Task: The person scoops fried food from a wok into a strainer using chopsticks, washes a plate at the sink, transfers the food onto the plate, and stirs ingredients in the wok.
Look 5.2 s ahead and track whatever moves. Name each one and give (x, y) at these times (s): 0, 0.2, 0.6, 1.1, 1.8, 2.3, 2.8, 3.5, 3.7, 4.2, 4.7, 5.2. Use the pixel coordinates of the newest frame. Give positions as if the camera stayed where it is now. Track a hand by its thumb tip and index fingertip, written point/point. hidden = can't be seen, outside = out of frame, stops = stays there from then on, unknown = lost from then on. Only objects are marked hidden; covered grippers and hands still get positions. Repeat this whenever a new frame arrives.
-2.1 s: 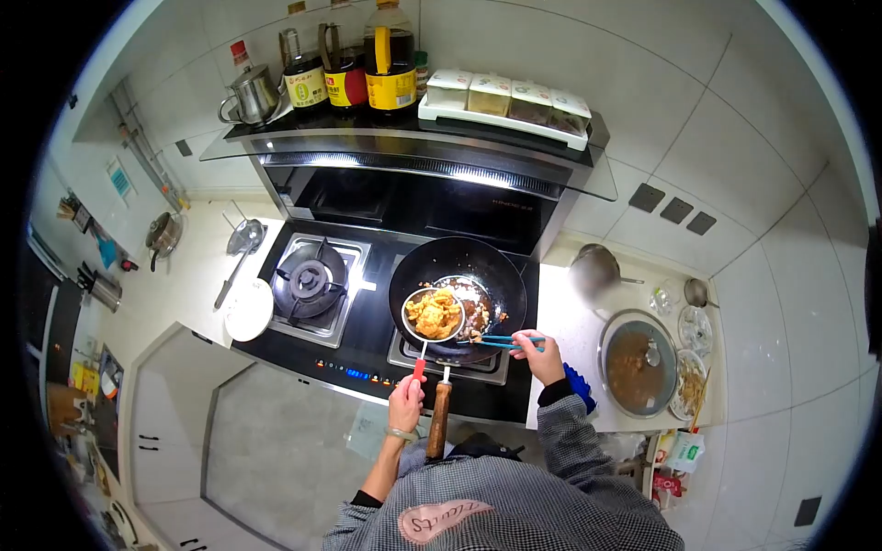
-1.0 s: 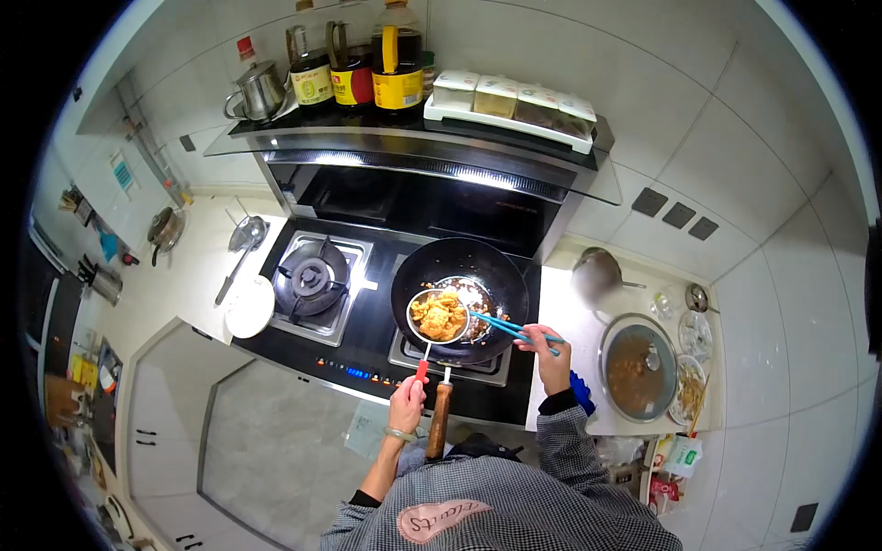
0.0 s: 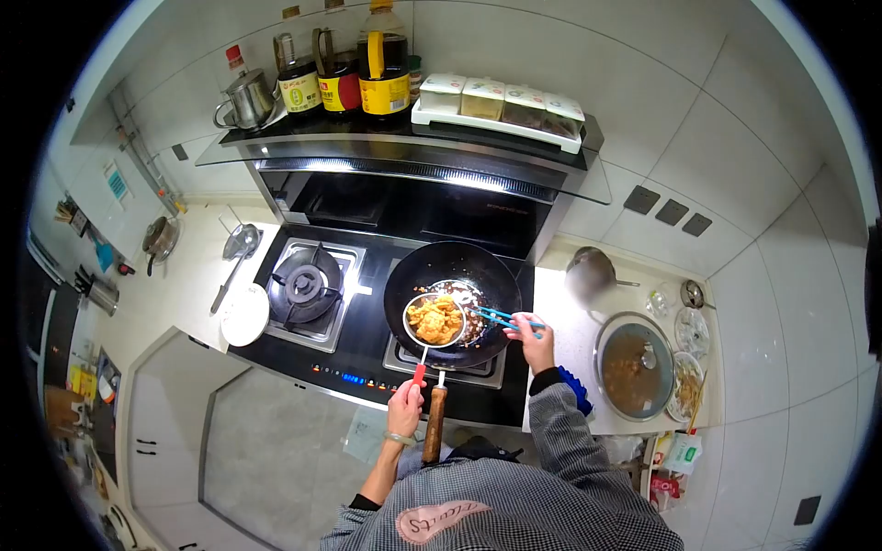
wire strainer with red handle: (431, 328) (430, 328) (437, 327) (429, 300) (428, 308) (412, 306) (413, 308) (420, 275) (417, 272) (409, 275) (427, 284) (416, 265)
pair of blue chopsticks: (507, 321) (497, 323) (512, 320) (521, 330) (503, 332) (496, 325) (495, 329) (488, 310) (468, 319) (478, 301) (509, 285) (451, 298)
left hand: (416, 386)/(425, 385) (414, 386)/(423, 386) (417, 385)/(426, 385) (409, 365)/(418, 366) (409, 367)/(419, 369) (398, 366)/(407, 367) (397, 367)/(407, 368) (399, 339)/(408, 342) (395, 335)/(406, 337) (391, 337)/(402, 340) (406, 341)/(417, 343) (396, 326)/(408, 327)
right hand: (520, 316)/(513, 317) (506, 318)/(501, 319) (529, 318)/(520, 318) (530, 330)/(526, 329) (513, 329)/(506, 329) (510, 322)/(503, 322) (510, 324)/(502, 325) (492, 313)/(490, 308) (472, 313)/(469, 311) (482, 296)/(478, 295) (526, 291)/(517, 290) (458, 297)/(456, 296)

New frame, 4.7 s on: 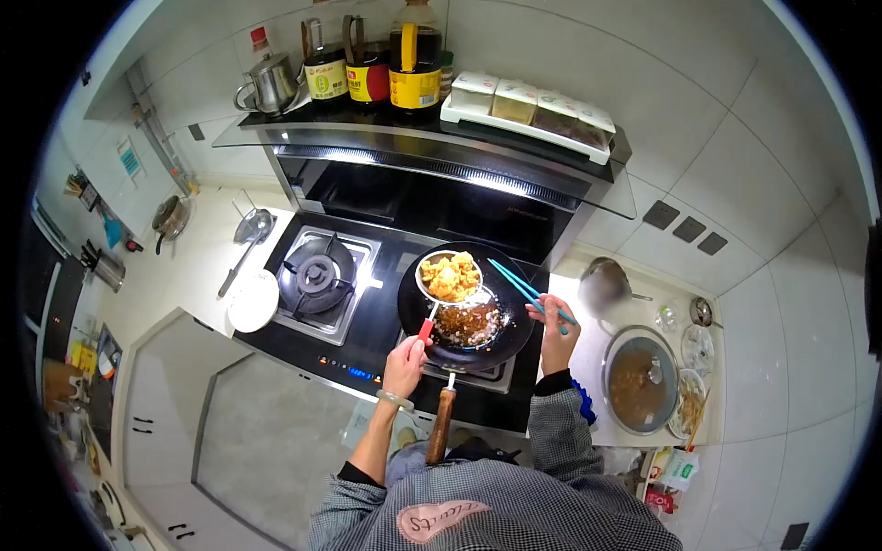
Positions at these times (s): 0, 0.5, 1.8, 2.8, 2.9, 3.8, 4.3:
wire strainer with red handle: (445, 285) (437, 265) (432, 288) (432, 289) (433, 290) (436, 310) (435, 315)
pair of blue chopsticks: (529, 292) (467, 300) (495, 357) (491, 334) (510, 322) (519, 330) (520, 335)
left hand: (421, 341)/(431, 343) (411, 325)/(423, 327) (412, 350)/(423, 352) (410, 351)/(420, 353) (411, 352)/(421, 354) (416, 366)/(426, 369) (416, 372)/(425, 373)
right hand: (546, 299)/(536, 298) (475, 299)/(473, 298) (509, 350)/(505, 348) (498, 335)/(494, 333) (515, 323)/(511, 320) (532, 325)/(525, 326) (535, 334)/(526, 332)

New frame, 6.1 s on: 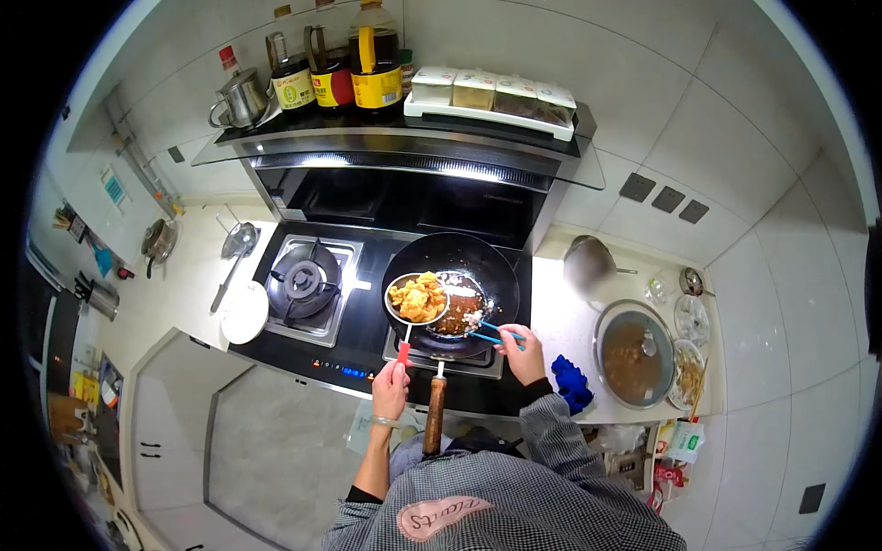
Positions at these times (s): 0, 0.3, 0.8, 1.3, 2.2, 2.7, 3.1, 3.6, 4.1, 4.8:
wire strainer with red handle: (415, 307) (416, 286) (427, 311) (433, 328) (433, 333) (438, 330) (438, 332) (440, 329) (436, 329) (432, 330)
pair of blue chopsticks: (496, 335) (468, 319) (508, 338) (504, 344) (507, 339) (517, 340) (509, 349) (605, 287) (592, 270) (597, 275)
left hand: (401, 364)/(411, 367) (400, 345)/(410, 347) (408, 373)/(416, 378) (412, 386)/(420, 392) (413, 388)/(421, 392) stops
right hand: (505, 332)/(500, 331) (470, 319)/(467, 315) (520, 343)/(515, 341) (519, 350)/(513, 348) (520, 349)/(515, 344) (529, 354)/(524, 350) (521, 357)/(515, 354) (608, 280)/(605, 278) (602, 265)/(599, 268) (518, 331)/(515, 324)

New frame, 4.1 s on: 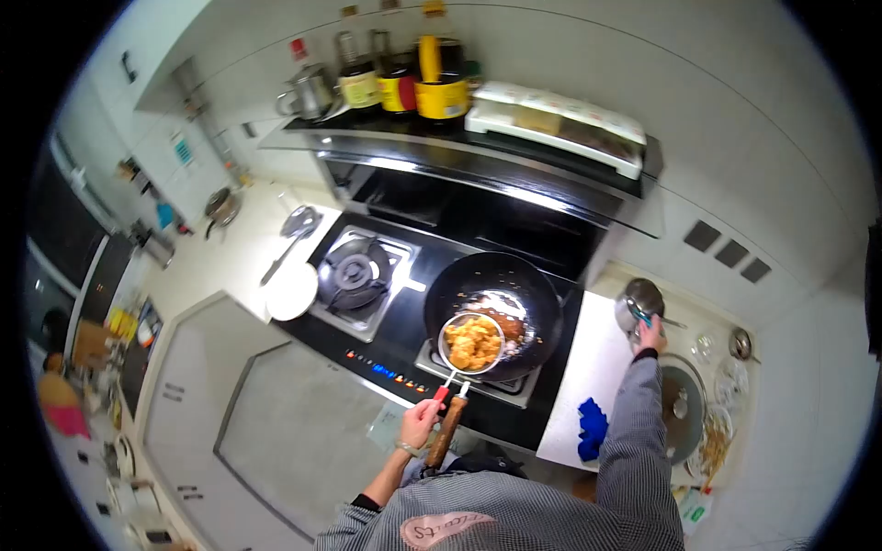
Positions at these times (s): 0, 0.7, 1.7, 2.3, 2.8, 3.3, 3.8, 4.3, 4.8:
wire strainer with red handle: (467, 350) (463, 350) (495, 329) (505, 330) (505, 338) (639, 298) (643, 305) (608, 298) hidden
white plate with floral rim: (291, 291) (291, 291) (291, 291) (291, 291) (291, 291) (291, 291) (291, 291) (290, 291) (212, 351)
left hand: (436, 403)/(444, 407) (438, 404)/(445, 407) (452, 411)/(460, 403) (391, 447)/(397, 449) (406, 437)/(411, 441) (402, 431)/(403, 426) (385, 427)/(387, 423) (297, 314)/(303, 315) (219, 378)/(224, 373)
right hand: (653, 313)/(649, 315) (547, 369)/(547, 361) (495, 392)/(485, 392) (518, 389)/(509, 392) (521, 392)/(511, 398) (627, 342)/(618, 344) (631, 332)/(620, 332) (572, 415)/(565, 411) (226, 344)/(238, 340)

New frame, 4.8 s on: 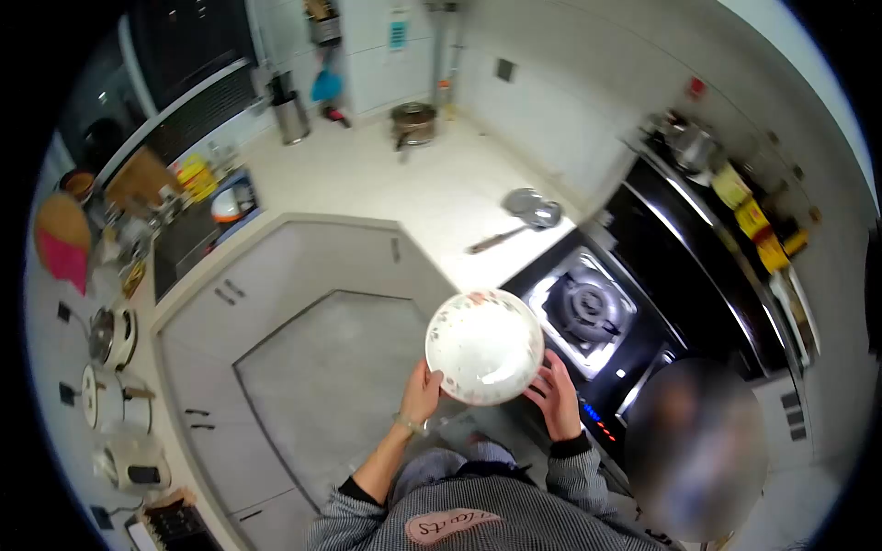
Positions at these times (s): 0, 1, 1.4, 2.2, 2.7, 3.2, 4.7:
white plate with floral rim: (484, 347) (172, 238) (172, 246) (181, 238) (182, 234) (180, 234) (151, 185)
left hand: (436, 370)/(438, 362) (158, 270)/(158, 264) (169, 235)/(170, 224) (177, 255)/(184, 252) (181, 254)/(187, 251) (186, 263)/(192, 260) (181, 234)/(183, 235)
right hand: (560, 366)/(544, 354) (186, 225)/(189, 228) (185, 239)/(189, 245) (194, 232)/(199, 232) (194, 227)/(199, 227) (191, 224)/(196, 227) (160, 181)/(159, 177)

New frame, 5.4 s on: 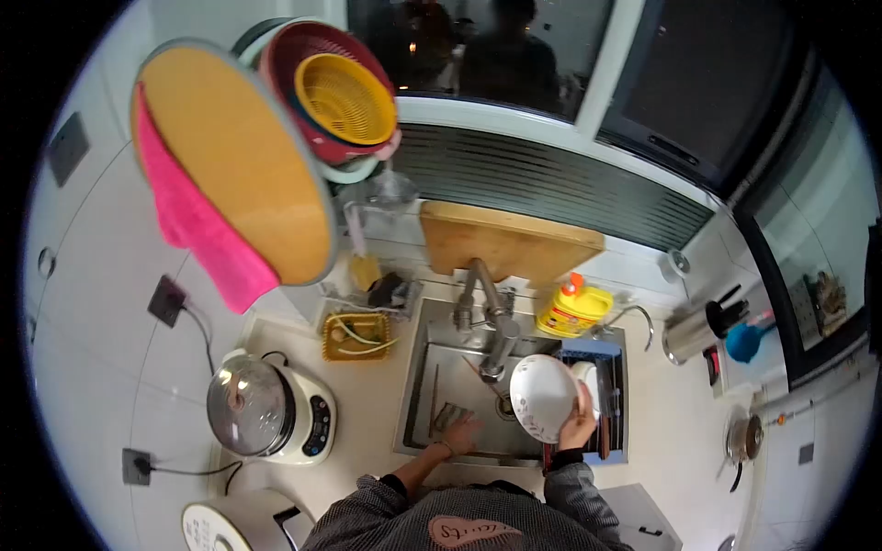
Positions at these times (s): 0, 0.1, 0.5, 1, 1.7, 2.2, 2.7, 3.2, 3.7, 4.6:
white plate with floral rim: (546, 398) (554, 389) (558, 389) (572, 395) (553, 398) (560, 417) (536, 481) (560, 488) (565, 499) (587, 514)
left hand: (474, 448)/(479, 424) (475, 446)/(484, 421) (479, 455)/(485, 430) (436, 494)/(444, 492) (402, 507)/(401, 498) (429, 499)/(428, 504) (552, 468)/(553, 453) (566, 487)/(573, 468) (551, 489)/(551, 481) (557, 543)/(577, 537)
right hand: (577, 401)/(581, 385) (584, 398)/(596, 384) (586, 402)/(599, 385) (590, 411)/(595, 399) (582, 414)/(592, 402) (590, 427)/(596, 415) (574, 475)/(571, 461) (597, 485)/(592, 468) (605, 497)/(600, 482) (622, 524)/(622, 511)

